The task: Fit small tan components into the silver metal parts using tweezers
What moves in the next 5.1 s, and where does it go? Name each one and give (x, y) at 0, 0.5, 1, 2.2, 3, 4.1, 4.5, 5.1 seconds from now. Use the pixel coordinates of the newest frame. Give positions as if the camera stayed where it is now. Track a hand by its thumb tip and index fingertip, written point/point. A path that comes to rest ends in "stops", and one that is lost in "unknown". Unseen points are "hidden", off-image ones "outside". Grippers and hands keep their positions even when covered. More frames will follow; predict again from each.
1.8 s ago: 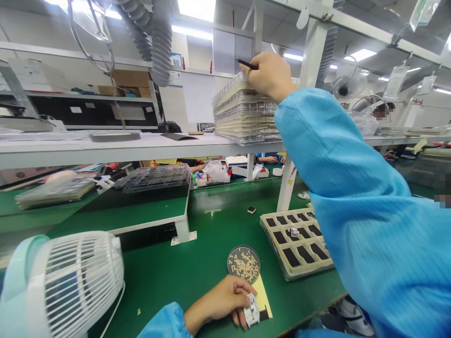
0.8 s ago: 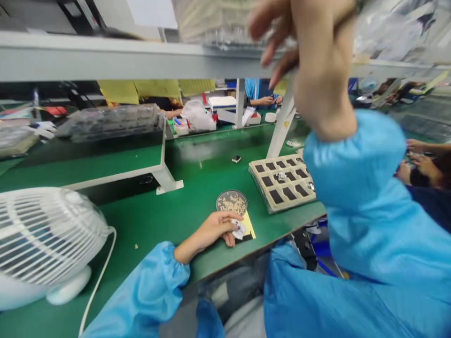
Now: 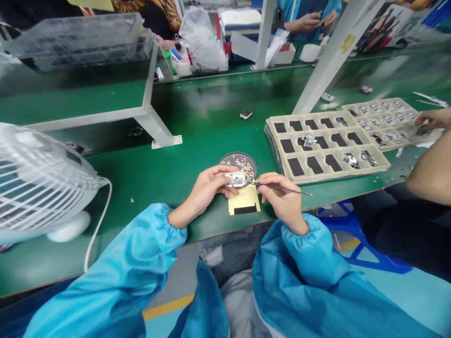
black tweezers: (282, 188) (278, 185) (336, 145) (265, 176) (263, 178) (259, 183) (259, 185) (261, 188)
silver metal casing: (236, 179) (234, 182) (236, 181) (233, 178) (238, 182) (240, 188) (239, 188) (236, 190)
small circuit board: (309, 142) (309, 142) (310, 141) (245, 183) (243, 185) (243, 189) (242, 190) hidden
left hand: (236, 178)/(237, 172) (242, 184)/(237, 176) (238, 177)/(234, 176) (239, 193)/(242, 170) (244, 192)/(244, 174) (248, 194)/(250, 183) (248, 194)/(248, 184) (239, 194)/(248, 185)
right hand: (260, 188)/(260, 182) (259, 185)/(263, 182) (314, 146)/(310, 147) (247, 184)/(252, 190) (246, 183)/(252, 190) (242, 191)/(248, 187) (242, 192)/(249, 188) (245, 192)/(246, 192)

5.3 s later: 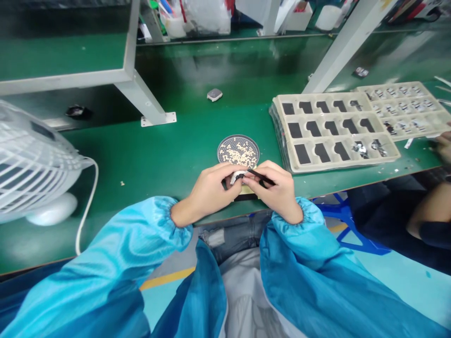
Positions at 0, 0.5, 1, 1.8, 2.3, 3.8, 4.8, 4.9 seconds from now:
black tweezers: (261, 176) (256, 167) (251, 166) (291, 163) (283, 161) (282, 171) (296, 165) (290, 166)
silver metal casing: (238, 177) (235, 173) (228, 171) (204, 131) (179, 105) stops
silver metal casing: (214, 95) (214, 95) (214, 95) (214, 95) (202, 94) (226, 167) (232, 176) (232, 176)
left hand: (238, 180)/(249, 171) (236, 176)/(244, 168) (234, 173)/(241, 163) (203, 130)/(206, 124) (207, 101)/(201, 87) (238, 168)/(236, 155) (245, 170)/(241, 163) (243, 171)/(242, 163)
right hand: (246, 180)/(245, 176) (247, 172)/(247, 173) (240, 171)/(239, 167) (285, 164)/(268, 174) (265, 168)/(264, 164) (265, 180)/(265, 179) (272, 169)/(274, 166) (267, 168)/(268, 166)

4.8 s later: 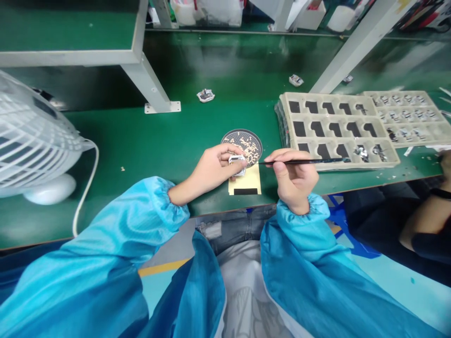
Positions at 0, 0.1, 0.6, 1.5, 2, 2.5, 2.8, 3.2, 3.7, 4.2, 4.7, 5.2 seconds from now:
black tweezers: (300, 161) (293, 163) (280, 167) (278, 171) (285, 166) (277, 165) (286, 166) (408, 136) (388, 142) (281, 161) (272, 158) (273, 156)
silver metal casing: (237, 165) (238, 166) (239, 164) (240, 166) (240, 164) (240, 163) (243, 163) (250, 159) (247, 162) (238, 158) (242, 156) (245, 158)
small circuit board: (362, 152) (362, 152) (362, 152) (362, 152) (362, 152) (362, 152) (362, 152) (362, 152) (364, 152) (255, 168) (246, 164) (247, 162)
left hand: (248, 164)/(244, 157) (246, 165)/(245, 158) (246, 165)/(248, 158) (247, 165)/(248, 158) (246, 167)/(250, 157) (245, 167)/(251, 156) (247, 167)/(248, 156) (249, 161)/(244, 154) (247, 152)/(241, 156) (240, 155)/(247, 149) (241, 171)/(253, 149) (248, 171)/(254, 150)
right hand: (275, 164)/(277, 161) (270, 163)/(272, 161) (260, 167)/(259, 164) (257, 171)/(254, 169) (259, 171)/(259, 167) (261, 169)/(262, 165) (266, 175)/(267, 173) (380, 138)/(378, 139) (371, 148)/(380, 150) (256, 172)/(261, 167) (251, 166)/(254, 171) (252, 163)/(256, 170)

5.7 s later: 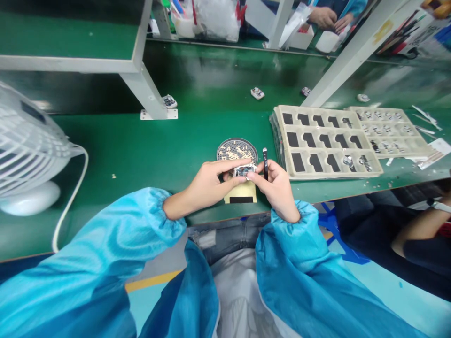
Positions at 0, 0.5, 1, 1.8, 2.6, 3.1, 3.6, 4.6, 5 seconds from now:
black tweezers: (266, 164) (264, 164) (264, 166) (266, 169) (266, 172) (258, 176) (258, 160) (262, 159) (295, 174)
silver metal casing: (244, 171) (246, 172) (248, 174) (248, 176) (243, 179) (240, 177) (232, 165) (212, 138) (199, 122)
left hand: (248, 179)/(251, 162) (251, 180)/(250, 163) (251, 177)/(255, 166) (246, 178)/(249, 169) (240, 176)/(249, 170) (237, 177)/(246, 170) (231, 165)/(239, 156) (212, 137)/(216, 130) (214, 93)/(206, 79)
right hand: (246, 175)/(255, 172) (249, 174)/(254, 167) (245, 178)/(249, 169) (242, 179)/(252, 173) (253, 172)/(252, 171) (245, 177)/(243, 175) (246, 163)/(247, 161) (255, 164)/(253, 163) (286, 174)/(272, 186)

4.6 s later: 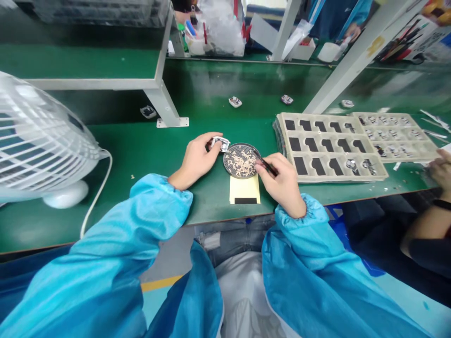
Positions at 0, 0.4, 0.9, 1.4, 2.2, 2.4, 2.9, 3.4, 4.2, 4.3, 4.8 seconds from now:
black tweezers: (265, 162) (296, 177) (269, 179) (259, 184) (283, 179) (282, 181) (276, 180) (277, 178) (294, 177) (336, 166) (363, 160)
silver metal casing: (220, 144) (204, 127) (184, 106) stops
silver metal casing: (235, 101) (235, 101) (232, 105) (234, 154) (234, 171) (236, 171) (237, 173) (237, 172) (238, 164) (240, 160) (245, 174)
left hand: (219, 143)/(223, 136) (221, 104)/(215, 91) (236, 111)/(231, 105) (236, 165)/(236, 143) (239, 172)/(241, 165) (240, 172)/(242, 166) (240, 172)/(242, 166) (240, 171)/(243, 165) (240, 164)/(237, 157) (241, 168)/(235, 153) (244, 168)/(241, 166)
right hand: (258, 167)/(257, 167) (287, 177)/(274, 188) (254, 186)/(253, 184) (245, 193)/(244, 191) (263, 180)/(265, 177) (259, 180)/(259, 177) (257, 179)/(256, 174) (256, 180)/(256, 175) (291, 174)/(279, 185) (332, 163)/(311, 173) (350, 167)/(354, 166)

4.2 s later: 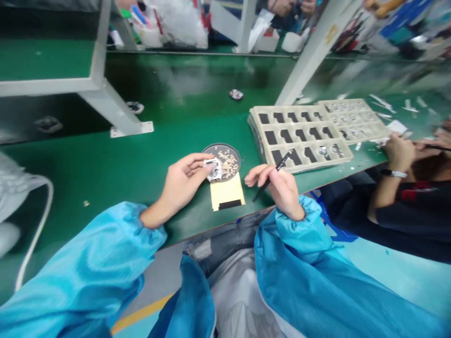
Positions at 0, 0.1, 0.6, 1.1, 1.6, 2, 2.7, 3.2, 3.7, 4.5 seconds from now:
black tweezers: (273, 174) (311, 157) (333, 145) (297, 152) (245, 175) (245, 172) (244, 171) (242, 176) (244, 178) (241, 181)
silver metal casing: (214, 169) (213, 165) (219, 177) (218, 178) (221, 174) (228, 173) (229, 176) (229, 180) (230, 182) (226, 184)
small circuit board: (323, 151) (323, 151) (323, 150) (280, 163) (228, 180) (228, 176) (228, 177) (229, 181) (230, 182) (226, 184)
left hand: (217, 167)/(214, 159) (219, 171)/(211, 155) (223, 170)/(219, 168) (218, 165)/(221, 169) (217, 179)/(226, 163) (226, 188)/(232, 164) (228, 185)/(234, 167) (233, 190)/(233, 173) (233, 187)/(234, 172) (231, 186)/(233, 178)
right hand: (270, 171)/(261, 184) (307, 154)/(290, 166) (324, 153)/(326, 152) (279, 160)/(278, 157) (232, 182)/(239, 179) (232, 181)/(237, 179) (232, 178)/(240, 184) (229, 186)/(236, 174) (230, 187)/(236, 179) (229, 186)/(234, 181)

